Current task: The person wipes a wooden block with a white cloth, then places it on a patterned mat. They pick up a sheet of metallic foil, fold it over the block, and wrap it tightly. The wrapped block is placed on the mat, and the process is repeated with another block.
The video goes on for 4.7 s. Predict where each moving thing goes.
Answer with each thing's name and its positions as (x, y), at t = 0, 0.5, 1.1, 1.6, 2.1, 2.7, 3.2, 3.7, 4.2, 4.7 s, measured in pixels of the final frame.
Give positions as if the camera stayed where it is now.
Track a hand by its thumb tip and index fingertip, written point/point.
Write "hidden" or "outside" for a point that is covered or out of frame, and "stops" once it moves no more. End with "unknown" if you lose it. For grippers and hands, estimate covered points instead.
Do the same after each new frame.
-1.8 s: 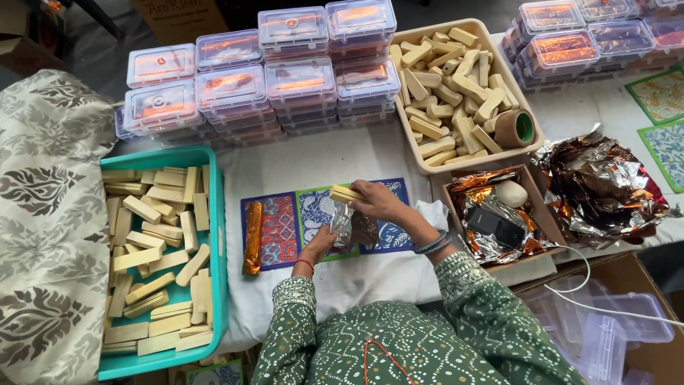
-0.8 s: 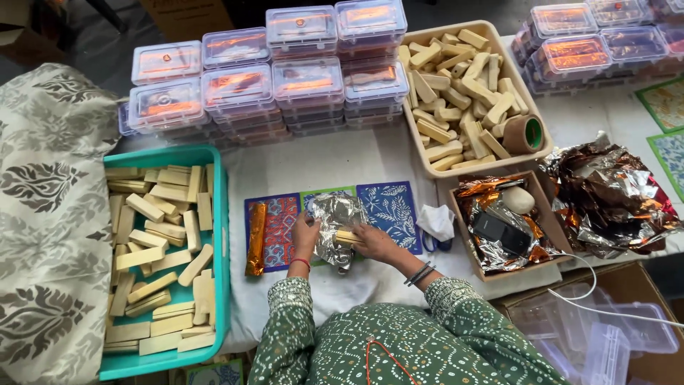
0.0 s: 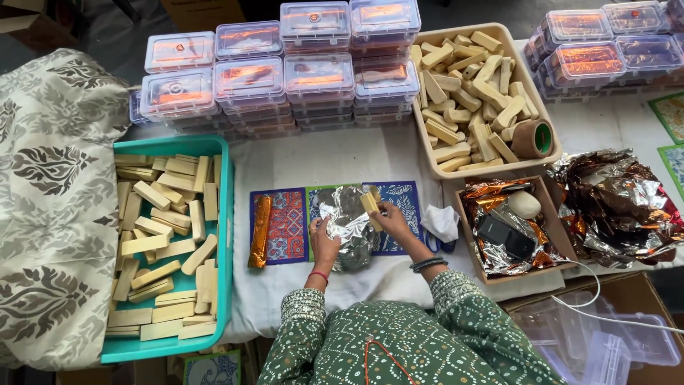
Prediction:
small stack of pale wooden blocks: (371, 209) (372, 209) (365, 206) (352, 206) (349, 203) (355, 206) (354, 209) hidden hidden hidden
silver and copper foil sheet: (347, 225) (346, 214) (351, 219) (355, 220) (354, 221) (354, 220) (355, 224) (356, 228) (366, 229) (367, 225)
left hand: (338, 234)/(327, 216) (351, 230)/(357, 216) (377, 260)/(363, 222) (381, 261)/(366, 222) (381, 260)/(371, 225) (382, 259)/(371, 225) (382, 259)/(373, 225) (351, 223)/(347, 219) (353, 214)/(350, 205) (354, 213)/(351, 205)
right hand: (370, 211)/(373, 207) (373, 215)/(377, 208) (373, 215)/(375, 198) (358, 210)/(357, 200) (356, 205)/(354, 196) (365, 187)/(365, 167) (371, 206)/(368, 202) (376, 220)/(366, 213) (388, 221)/(380, 217) (381, 208)/(382, 202)

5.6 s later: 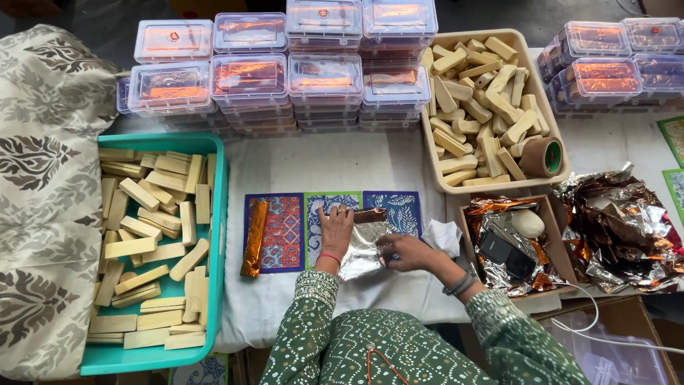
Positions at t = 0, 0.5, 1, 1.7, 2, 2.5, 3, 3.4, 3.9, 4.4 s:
silver and copper foil sheet: (364, 240) (364, 238) (365, 229) (354, 232) (354, 233) (349, 230) (354, 239) (354, 243) (352, 244) (350, 223)
left hand: (345, 221)/(349, 213) (347, 220)/(348, 214) (349, 219)/(350, 212) (346, 251)/(356, 235) (346, 255)/(354, 231) (346, 255)/(357, 233) (356, 282)/(373, 268) (385, 292)/(380, 262) (379, 299)/(385, 276) (381, 269)/(378, 263)
right hand: (389, 264)/(380, 257) (375, 218)/(370, 206) (371, 222)/(363, 202) (371, 221)/(367, 212) (372, 224)/(366, 214) (368, 222)/(363, 214) (368, 224)/(361, 214) (367, 226)/(362, 216) (367, 225)/(361, 216) (371, 205)/(367, 197)

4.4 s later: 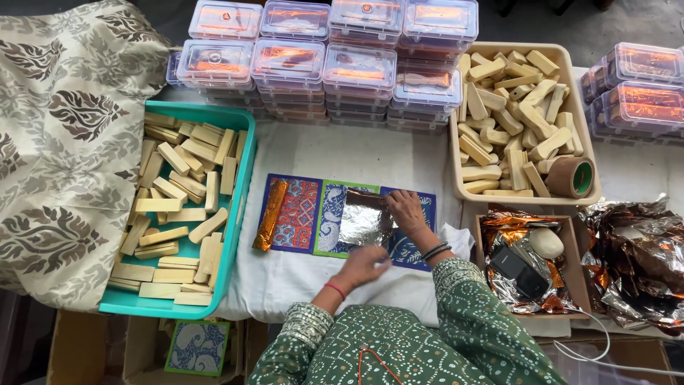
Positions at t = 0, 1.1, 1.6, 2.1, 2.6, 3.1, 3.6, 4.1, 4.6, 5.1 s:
silver and copper foil sheet: (366, 218) (378, 220) (366, 218) (363, 223) (361, 223) (361, 227) (363, 226) (372, 229) (373, 235) (373, 242)
left hand: (390, 268)/(387, 262) (365, 209)/(370, 203) (387, 262)/(387, 237) (391, 280)/(395, 248) (390, 281)/(395, 249) (388, 282)/(393, 249) (387, 281)/(391, 250) (364, 225)/(366, 213) (361, 236)/(365, 227) (358, 246)/(363, 232)
right hand: (389, 205)/(387, 196) (389, 212)/(389, 202) (386, 213)/(386, 198) (383, 216)/(384, 205) (387, 223)/(384, 209) (386, 230)/(382, 217) (385, 224)/(384, 213) (386, 230)/(383, 220) (383, 238)/(381, 232) (385, 251)/(381, 236)

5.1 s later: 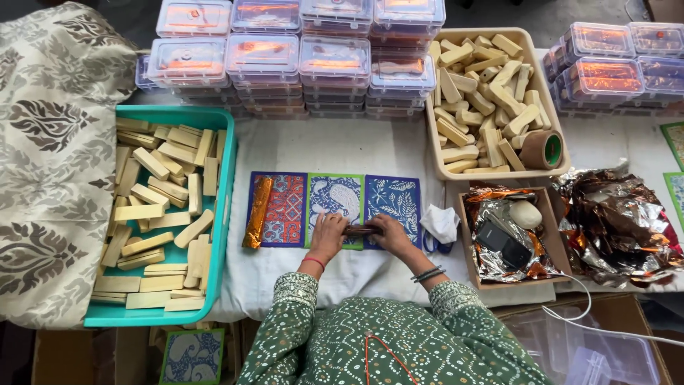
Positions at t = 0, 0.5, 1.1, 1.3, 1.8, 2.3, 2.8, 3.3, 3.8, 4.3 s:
silver and copper foil sheet: (359, 231) (364, 232) (334, 205) (333, 210) (326, 213) (330, 217) (317, 223) (310, 221) (287, 204) (277, 201)
left hand: (345, 237)/(347, 222) (347, 239)/(348, 228) (326, 224)/(323, 222) (328, 229)/(325, 226) (318, 234)/(309, 228) (303, 222)/(321, 232) (318, 231)/(314, 236) (313, 231)/(307, 234) (278, 205)/(285, 207) (277, 227)/(272, 222)
right hand: (371, 239)/(366, 224) (381, 238)/(378, 225) (380, 218)/(377, 216) (338, 219)/(332, 218) (326, 214)/(325, 219) (331, 220)/(321, 215) (328, 222)/(321, 216) (320, 226)/(319, 214) (287, 215)/(293, 203) (272, 218)/(286, 205)

